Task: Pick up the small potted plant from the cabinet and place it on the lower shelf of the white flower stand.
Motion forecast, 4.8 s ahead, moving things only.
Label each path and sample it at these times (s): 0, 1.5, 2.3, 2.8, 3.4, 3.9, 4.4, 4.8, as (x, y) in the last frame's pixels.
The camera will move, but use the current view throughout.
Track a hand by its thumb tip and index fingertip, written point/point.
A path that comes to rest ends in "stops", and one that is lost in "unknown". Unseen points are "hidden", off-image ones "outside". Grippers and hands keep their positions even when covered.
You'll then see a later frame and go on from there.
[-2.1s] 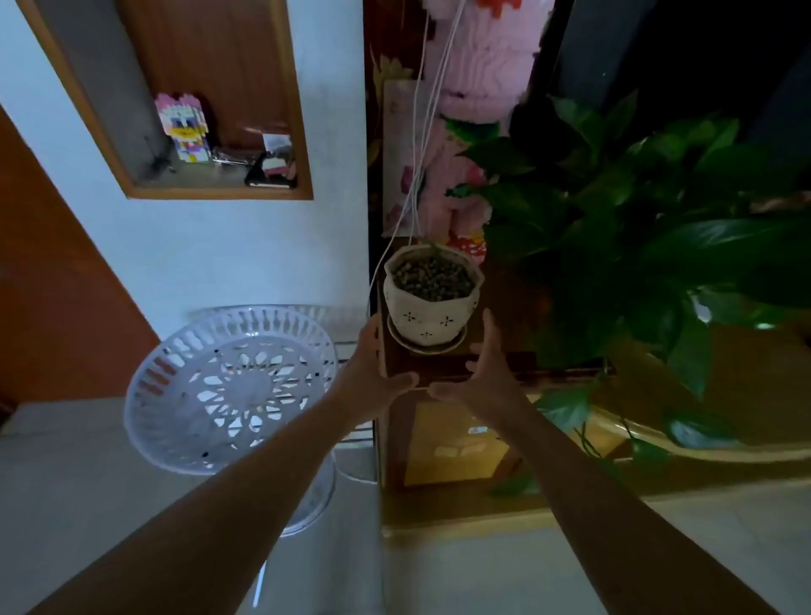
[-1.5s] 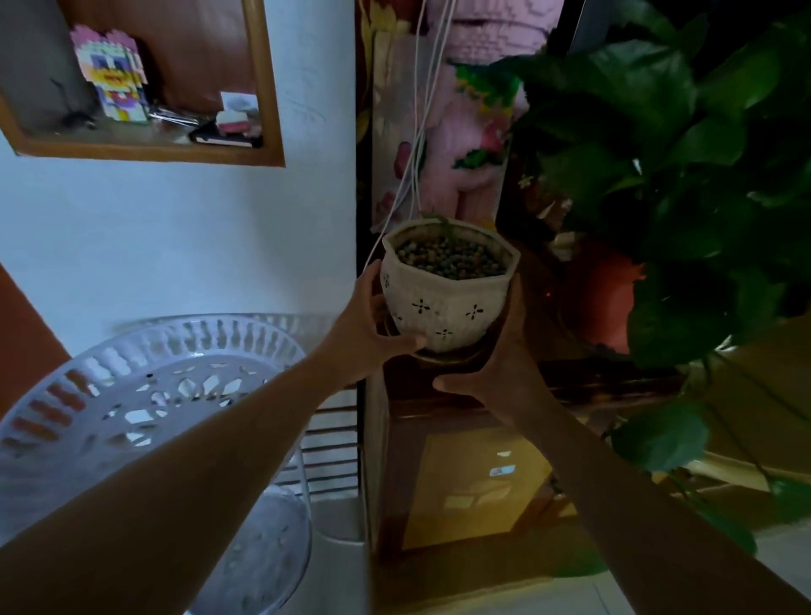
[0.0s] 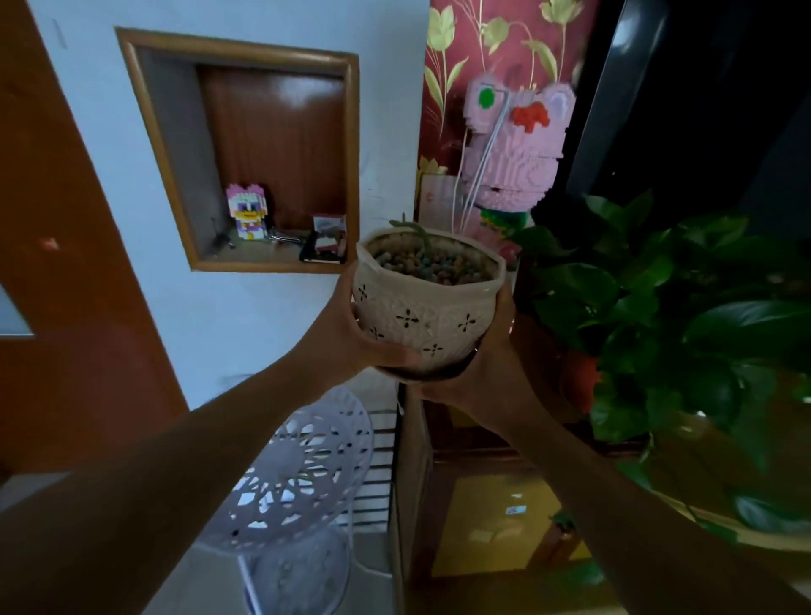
small plant in white octagonal ceramic pot: (427, 302) outside (350, 608) (325, 589) (307, 584) stops
left hand: (419, 361)/(392, 258) outside outside/(310, 581) (333, 614)/(293, 567) (315, 599)/(276, 566) (313, 595)/(280, 570) (310, 594)/(279, 567) (315, 594)/(274, 565)
right hand: (407, 388)/(495, 271) outside/(407, 582) outside/(369, 556) outside/(342, 536) (314, 609)/(322, 528) (303, 601)/(318, 529) (305, 597)/(317, 533) (318, 582)/(314, 535)

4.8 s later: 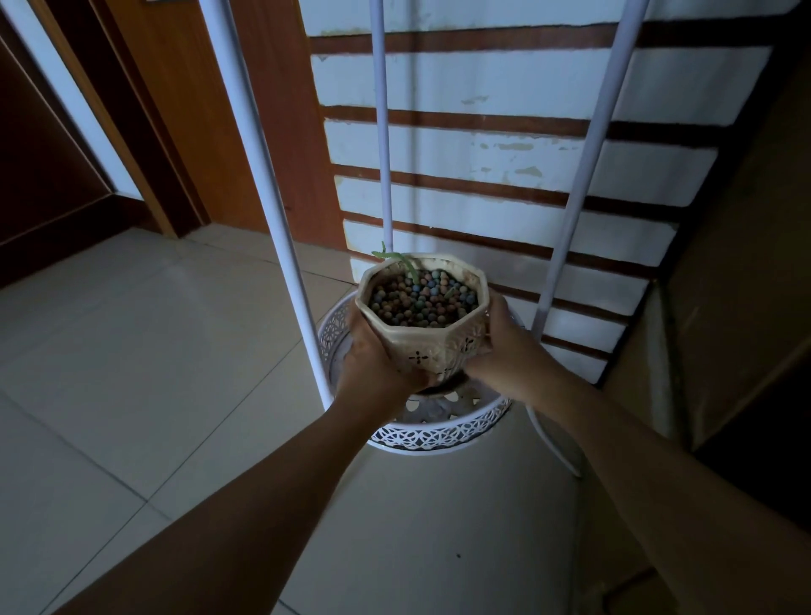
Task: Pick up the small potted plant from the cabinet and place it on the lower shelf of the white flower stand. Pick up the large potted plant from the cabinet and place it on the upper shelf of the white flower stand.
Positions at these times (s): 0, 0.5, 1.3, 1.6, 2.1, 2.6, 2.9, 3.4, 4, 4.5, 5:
left hand: (442, 378)/(382, 292) (435, 377)/(380, 296) (432, 368)/(373, 289) (465, 374)/(369, 291) (452, 413)/(363, 277) unknown
right hand: (452, 361)/(468, 281) (459, 298)/(460, 267) (447, 294)/(459, 269) (444, 307)/(476, 274) (501, 300)/(564, 222) unknown

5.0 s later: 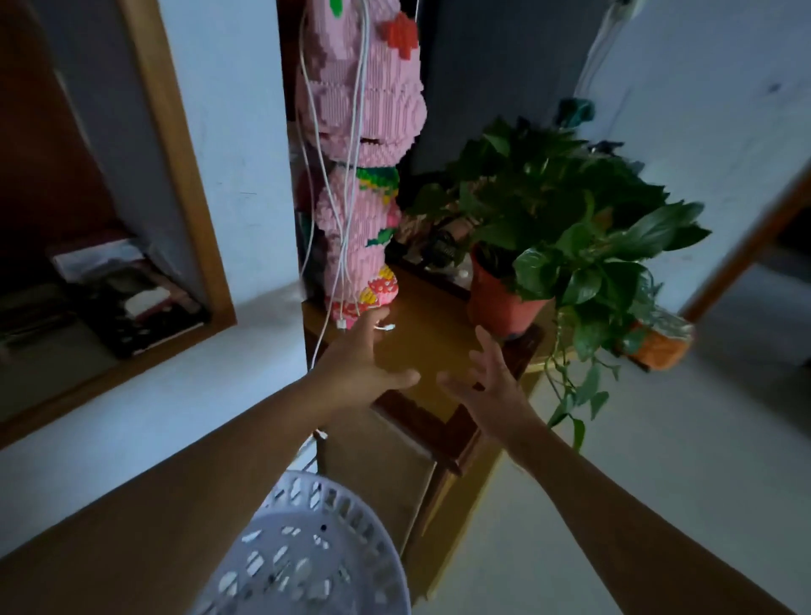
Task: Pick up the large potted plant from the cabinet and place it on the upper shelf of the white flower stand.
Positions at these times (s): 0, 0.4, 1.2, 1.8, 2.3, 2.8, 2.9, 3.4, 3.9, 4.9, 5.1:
large leafy pothos in red pot: (539, 247) (539, 247) (539, 247) (530, 258) (536, 259) (589, 226) (608, 215) outside outside outside outside
left hand: (420, 374)/(390, 304) (428, 365)/(417, 297) (487, 328)/(472, 272) (495, 327)/(486, 269) (498, 334)/(488, 266) (513, 349)/(513, 249) (522, 353)/(519, 231) outside/(582, 305) outside outside outside/(238, 602)
right hand: (433, 367)/(476, 317) (437, 369)/(505, 320) (480, 351)/(551, 298) (480, 338)/(550, 295) (479, 347)/(560, 295) (481, 367)/(610, 284) (480, 373)/(639, 282) outside outside outside outside

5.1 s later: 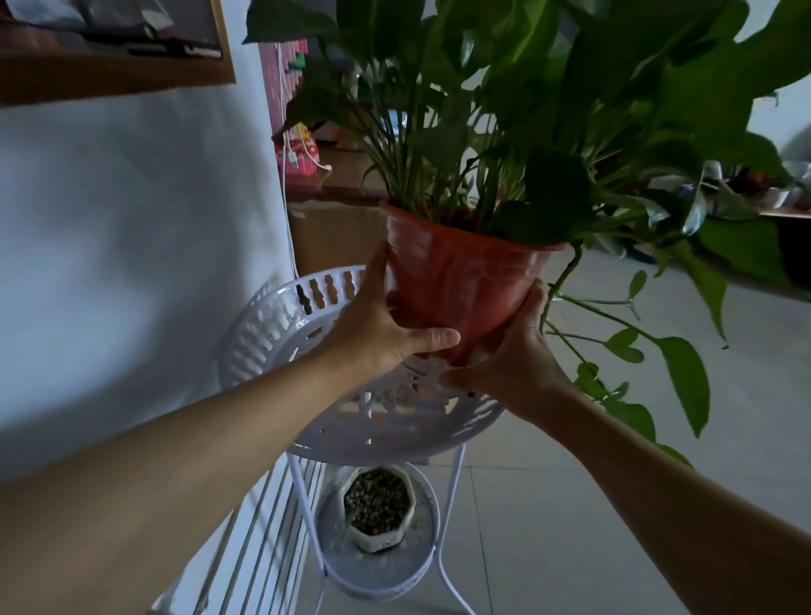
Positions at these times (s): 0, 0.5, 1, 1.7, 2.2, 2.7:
large leafy pothos in red pot: (475, 216) (410, 241) (393, 245) (378, 262) (368, 279) (368, 279)
left hand: (467, 343)/(397, 236) (405, 350)/(350, 262) (389, 354)/(332, 271) (378, 360)/(314, 274) (331, 368)/(303, 294) (336, 376)/(305, 293)
right hand: (436, 379)/(505, 269) (403, 377)/(451, 279) (397, 375)/(425, 285) (383, 378)/(427, 323) (386, 368)/(449, 302) (406, 395)/(429, 295)

